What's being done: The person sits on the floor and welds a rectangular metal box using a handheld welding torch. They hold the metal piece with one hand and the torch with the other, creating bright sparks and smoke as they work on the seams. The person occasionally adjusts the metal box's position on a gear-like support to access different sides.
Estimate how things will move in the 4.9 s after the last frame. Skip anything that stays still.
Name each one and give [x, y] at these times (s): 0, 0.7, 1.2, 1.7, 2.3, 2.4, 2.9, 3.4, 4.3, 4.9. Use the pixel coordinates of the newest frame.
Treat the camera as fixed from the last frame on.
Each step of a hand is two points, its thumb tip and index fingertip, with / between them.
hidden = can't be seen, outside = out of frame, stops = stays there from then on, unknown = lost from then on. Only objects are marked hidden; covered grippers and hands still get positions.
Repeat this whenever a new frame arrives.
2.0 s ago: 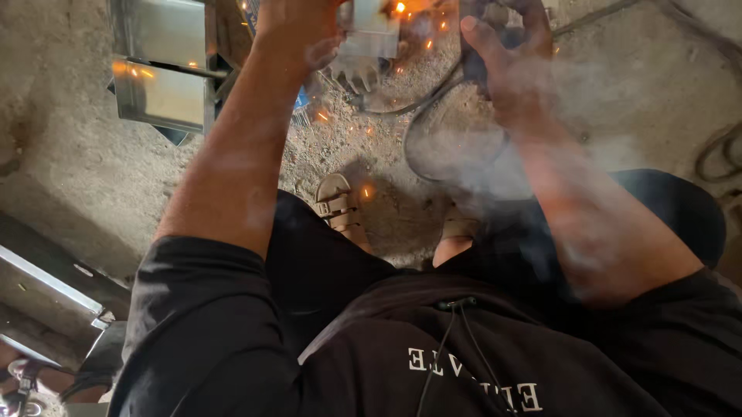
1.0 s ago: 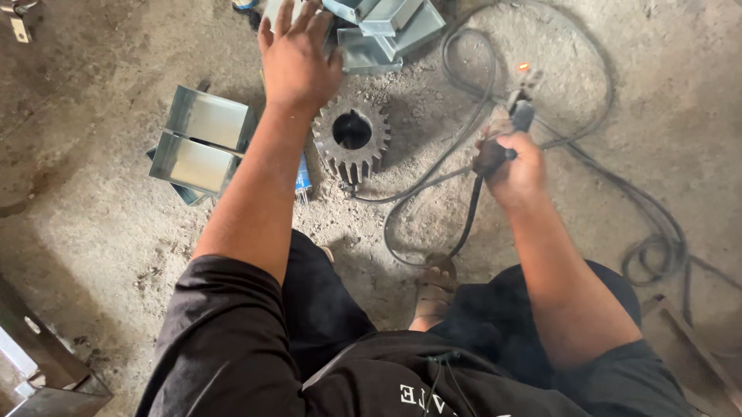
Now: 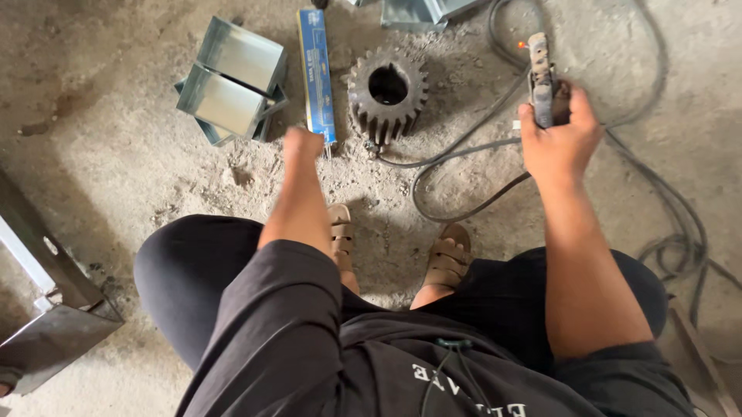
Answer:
welding torch (electrode holder) with cable: [540, 83] [533, 83] [544, 62] [570, 96] [592, 131] [610, 132] [611, 125] [613, 153] [601, 148] [606, 147]
long thin welding rod: hidden [343, 167] [388, 213] [410, 226] [475, 147] [467, 175] [501, 157] [495, 140] stops
left hand: [317, 139]/[308, 138] [354, 197]/[344, 199] [389, 259]/[383, 262] [368, 88]/[376, 116] [479, 157]/[487, 156] [479, 166]/[489, 164] [494, 169]/[498, 155] [487, 149]/[500, 135] [485, 148]/[494, 132] [486, 156]/[501, 140]
right hand: [522, 107]/[550, 90] [512, 111]/[547, 84] [519, 91]/[565, 59] [537, 126]/[578, 99] [577, 154]/[616, 131] [594, 152]/[637, 133] [584, 154]/[602, 132] [590, 157]/[603, 149] [579, 166]/[597, 153] [582, 167]/[598, 148]

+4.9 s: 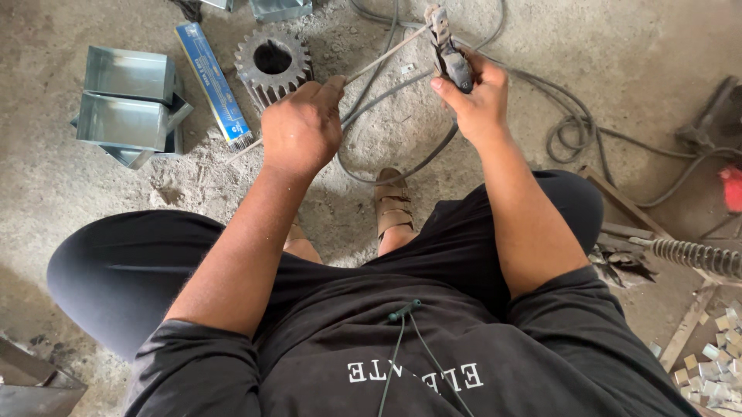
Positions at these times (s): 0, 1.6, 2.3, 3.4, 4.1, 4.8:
welding torch (electrode holder) with cable: [449, 53] [390, 93] [395, 86] [414, 86] [410, 82] [389, 104]
rectangular sheet-metal box: [122, 122] [122, 122] [87, 145] [244, 111] [241, 99] [242, 68]
long thin welding rod: [339, 87] [288, 38] [304, 59] [341, 45] [340, 48] [303, 51]
left hand: [333, 101]/[341, 80] [203, 57]/[179, 44] [131, 170]/[105, 163] [239, 105]/[222, 66] [225, 108]/[225, 77] [227, 77]/[204, 50]
right hand: [434, 81]/[444, 57] [374, 113]/[378, 94] [377, 124]/[403, 103] [386, 114]/[419, 92] [384, 108]/[413, 71] [361, 135]/[396, 73]

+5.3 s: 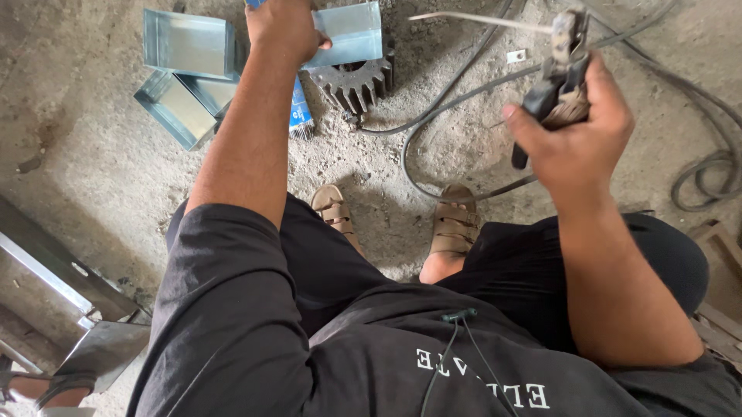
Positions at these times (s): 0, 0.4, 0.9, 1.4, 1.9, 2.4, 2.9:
welding torch (electrode holder) with cable: [556, 83] [452, 162] [379, 186] [385, 156] [372, 181] [394, 144] [374, 178]
long thin welding rod: [481, 19] [420, 63] [365, 103] [325, 132] [327, 159] [338, 127] [334, 161]
left hand: [327, 44]/[306, 14] [322, 35]/[304, 29] [325, 41]/[307, 36] [325, 37]/[318, 35] [325, 34]/[321, 34] unknown
right hand: [508, 108]/[545, 71] [439, 198]/[449, 147] [399, 205]/[373, 175] [379, 187]/[388, 139] [386, 200]/[364, 166] [379, 173]/[394, 134] [393, 198]/[371, 165]

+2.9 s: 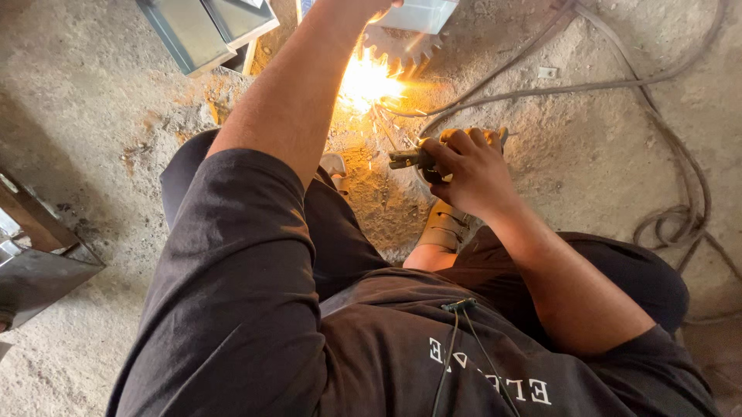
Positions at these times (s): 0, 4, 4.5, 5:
welding torch (electrode holder) with cable: [422, 160] [430, 136] [434, 133] [544, 129]
long thin welding rod: [386, 132] [384, 109] [388, 108] [484, 89]
right hand: [434, 185]/[425, 146] [427, 166]/[437, 117] [431, 161]/[441, 117] [509, 150]/[541, 118]

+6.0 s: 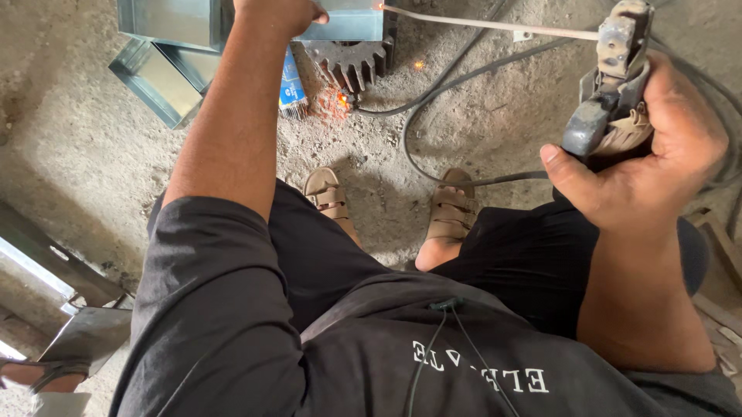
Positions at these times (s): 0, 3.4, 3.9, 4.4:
welding torch (electrode holder) with cable: [609, 93] [615, 92] [621, 82] [594, 87]
rectangular sheet-metal box: [343, 20] hidden [326, 23] [345, 2]
long thin welding rod: [489, 24] hidden outside [506, 5]
right hand: [546, 148]/[604, 82] [552, 134]/[606, 88] [561, 126]/[615, 83] [536, 130]/[607, 54]

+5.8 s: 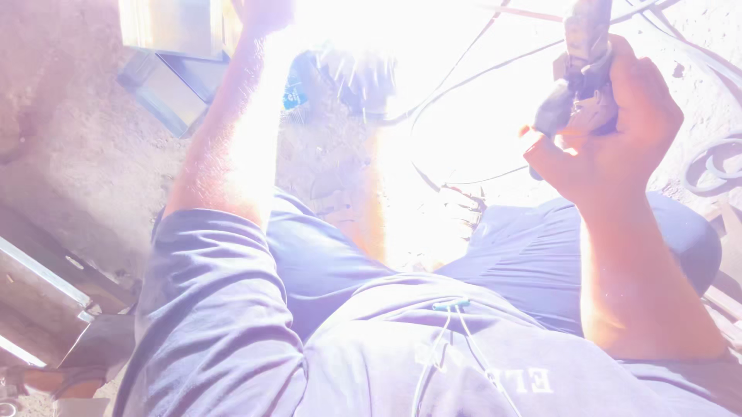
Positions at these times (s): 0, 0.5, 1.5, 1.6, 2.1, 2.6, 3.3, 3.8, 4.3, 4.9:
welding torch (electrode holder) with cable: [577, 81] [593, 76] [600, 70] [598, 74] [603, 79] [585, 90] [576, 91] [598, 81] [598, 76] [579, 77]
rectangular sheet-metal box: [347, 22] [347, 21] [325, 24] [320, 35] [351, 19] [338, 19] hidden hidden [334, 8] [326, 13]
long thin welding rod: [510, 10] [558, 4] outside outside [513, 0] [472, 21] [489, 25] [563, 11] [521, 1] [485, 2]
left hand: [312, 19]/[303, 11] [313, 19]/[301, 13] [302, 44]/[288, 59] [292, 55]/[287, 57] [335, 25]/[323, 11] [312, 19]/[304, 10] [315, 27]/[307, 18] unknown
right hand: [523, 117]/[569, 78] [532, 125]/[587, 57] [542, 121]/[593, 64] [542, 125]/[594, 61] [542, 128]/[601, 65] [531, 143]/[579, 91] [525, 136]/[572, 100] [536, 130]/[585, 83] [537, 130]/[589, 58] [527, 125]/[576, 51]

